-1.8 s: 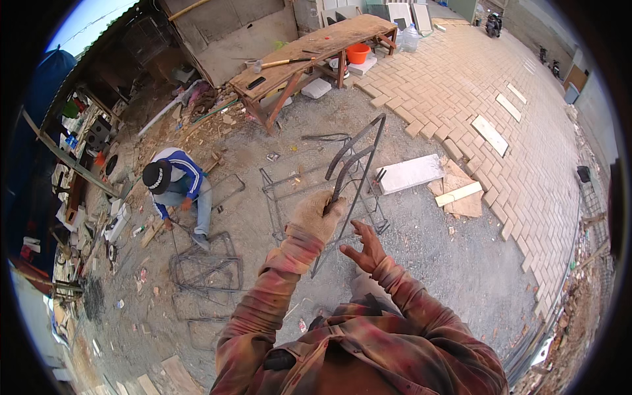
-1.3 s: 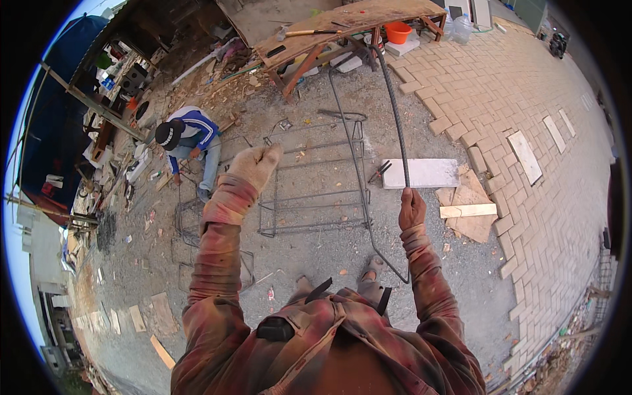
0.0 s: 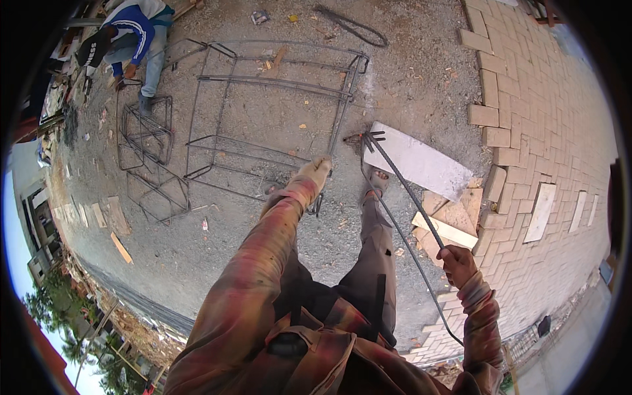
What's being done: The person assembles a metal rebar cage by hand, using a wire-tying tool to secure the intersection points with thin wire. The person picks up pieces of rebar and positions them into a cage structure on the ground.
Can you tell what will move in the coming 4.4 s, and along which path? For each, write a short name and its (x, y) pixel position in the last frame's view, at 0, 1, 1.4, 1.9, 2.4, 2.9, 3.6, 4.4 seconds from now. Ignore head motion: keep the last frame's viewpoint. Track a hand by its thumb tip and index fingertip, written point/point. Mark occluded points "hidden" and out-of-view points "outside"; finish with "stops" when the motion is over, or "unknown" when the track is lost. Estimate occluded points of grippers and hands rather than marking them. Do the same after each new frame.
bent rectangular rebar loop: (410, 227) (362, 176) (304, 151) (274, 151) (255, 135) (255, 135) (264, 141) (250, 139)
left hand: (328, 164)/(329, 162) (313, 138)/(307, 152) (243, 122)/(234, 136) (199, 127)/(194, 133) (182, 120)/(178, 126) (177, 117)/(171, 122) (159, 130)/(151, 135) (162, 129)/(162, 128)
right hand: (443, 249)/(441, 259) (412, 151)/(418, 159) (369, 146)/(369, 138) (379, 178)/(374, 182) (363, 159)/(358, 162) (361, 160)/(358, 158) (347, 161)/(342, 165) (354, 153)/(360, 148)

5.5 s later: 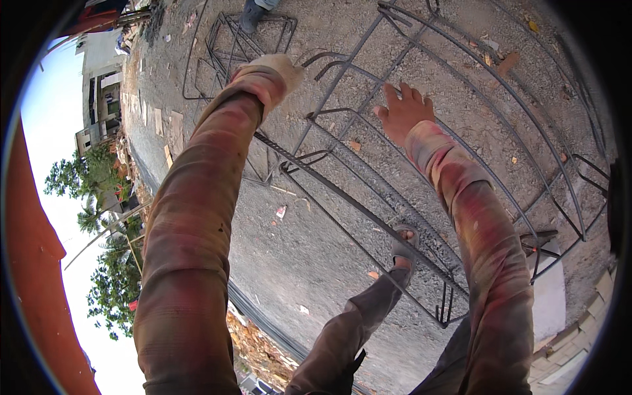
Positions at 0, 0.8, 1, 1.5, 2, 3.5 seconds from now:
bent rectangular rebar loop: (395, 168) (408, 177) (398, 170) (409, 177) (434, 179) (393, 179)
left hand: (296, 69)/(280, 72) (280, 79)/(262, 77) (302, 75)/(280, 76) (307, 92)/(306, 92) (257, 181)/(260, 188) (297, 86)/(296, 85)
right hand: (378, 107)/(388, 87) (329, 178)/(335, 178) (362, 111)/(375, 108) (335, 214)/(340, 187) (353, 252)/(373, 227) (361, 172)/(366, 172)

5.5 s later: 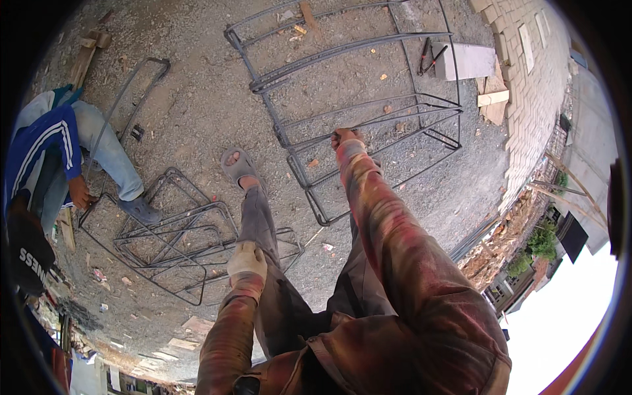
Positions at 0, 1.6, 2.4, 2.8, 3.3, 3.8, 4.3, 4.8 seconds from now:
bent rectangular rebar loop: (365, 120) (347, 93) stops
left hand: (257, 251)/(252, 250) (393, 277)/(383, 284) (378, 311)/(374, 315) (363, 316)/(364, 315) (354, 313)/(350, 311) (355, 298)/(347, 295) (368, 299)/(363, 295) (377, 284)/(374, 282)
right hand: (334, 127)/(343, 128) (429, 252)/(428, 236) (443, 217)/(443, 214) (438, 202)/(437, 203) (425, 183)/(424, 182) (433, 190)/(429, 184) (439, 181)/(440, 182) (470, 221)/(467, 220)

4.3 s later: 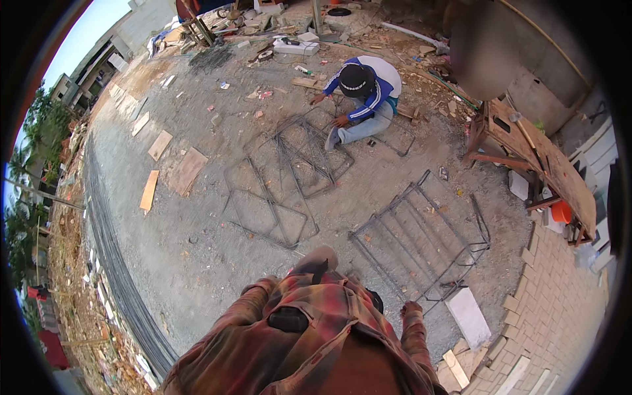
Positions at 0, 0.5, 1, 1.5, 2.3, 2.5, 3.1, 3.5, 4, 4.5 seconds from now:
bent rectangular rebar loop: (415, 244) (415, 244) (415, 244) (415, 244) (415, 244) (415, 244) (415, 244) (415, 244) (432, 256) (422, 244)
rebar cage frame: (417, 242) (417, 242) (417, 242) (417, 242) (417, 242) (417, 242) (417, 242) (417, 242) (417, 242) (422, 255)
thin piece of tie wire: hidden hidden (400, 368) (445, 386) (486, 339) (487, 320) (473, 315) (465, 311) hidden hidden
left hand: (284, 283)/(281, 283) (323, 271)/(317, 275) (398, 373)/(393, 372) (439, 386)/(438, 387) (481, 341)/(480, 340) (482, 327)/(480, 325) (496, 345)/(496, 346) (464, 312)/(466, 312) (453, 291)/(453, 289) (456, 282)/(457, 282)
right hand: (405, 302)/(404, 304) (382, 358)/(380, 357) (406, 370)/(405, 365) (451, 388)/(447, 385) (501, 361)/(501, 361) (517, 331)/(515, 332) (527, 318)/(527, 316) (471, 285)/(468, 280) (459, 285)/(455, 280) (458, 282)/(453, 276)

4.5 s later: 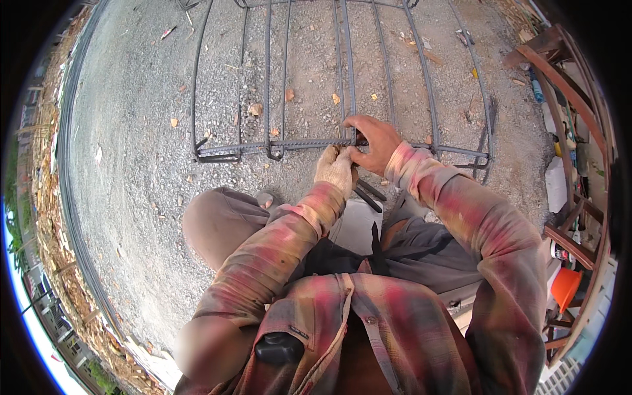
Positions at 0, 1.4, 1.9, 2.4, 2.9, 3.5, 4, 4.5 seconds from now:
bent rectangular rebar loop: (348, 69) (347, 48) (343, 53) (347, 63) (348, 51) (344, 42) (346, 46) (353, 57)
rebar cage frame: (336, 84) (316, 63) (317, 67) (337, 73) (343, 61) (336, 48) (338, 53) (329, 53)
thin piece of tie wire: hidden hidden hidden hidden (356, 141) (354, 137) (353, 146) (366, 219)
left hand: (350, 151)/(352, 154) (335, 144)/(339, 151) (356, 151)/(346, 158) (352, 152)/(342, 158) (353, 145)/(344, 155) (355, 143)/(345, 154) (342, 131)/(347, 144) (355, 149)/(358, 156)
right hand: (350, 149)/(347, 123) (347, 115)/(338, 113) (360, 115)/(365, 112) (370, 162)/(372, 154) (367, 135)/(366, 124) (361, 130)/(359, 126) (360, 149)/(360, 145) (359, 150)/(363, 145)

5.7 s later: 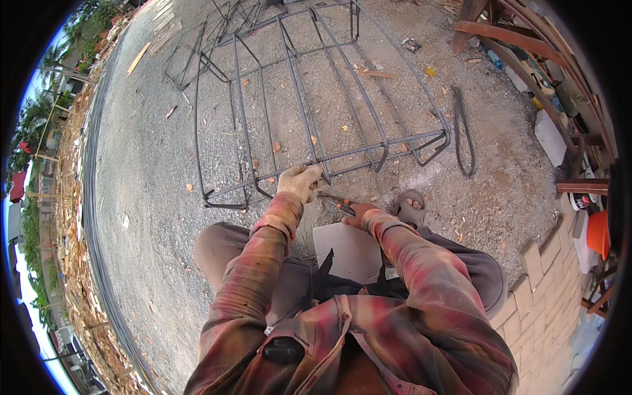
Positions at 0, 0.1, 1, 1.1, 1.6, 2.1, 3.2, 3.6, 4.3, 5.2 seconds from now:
rebar cage frame: (308, 109) (309, 107) (302, 94) (299, 93) (297, 106) stops
black and orange tying pincers: (341, 203) (338, 202) (380, 167) (393, 160) (359, 201) (347, 208) (344, 205) (327, 209) (314, 202) (321, 212)
thin piece of tie wire: (312, 188) hidden hidden hidden (315, 219) (317, 225) (340, 253) (317, 290) hidden (330, 272)
left hand: (318, 166)/(317, 175) (317, 168)/(313, 175) (321, 168)/(315, 169) (319, 173)/(316, 174) (317, 174)/(320, 179) (320, 174)/(321, 177) (338, 177)/(351, 184) (337, 181)/(336, 197) (334, 203)/(325, 200) (330, 171)/(331, 189)
right hand: (345, 216)/(354, 207) (343, 218)/(347, 205) (381, 202)/(383, 197) (378, 192)/(383, 173) (369, 228)/(356, 190) (348, 226)/(349, 220) (339, 218)/(332, 220) (311, 242)/(314, 237) (295, 240)/(297, 242) (316, 224)/(308, 231)

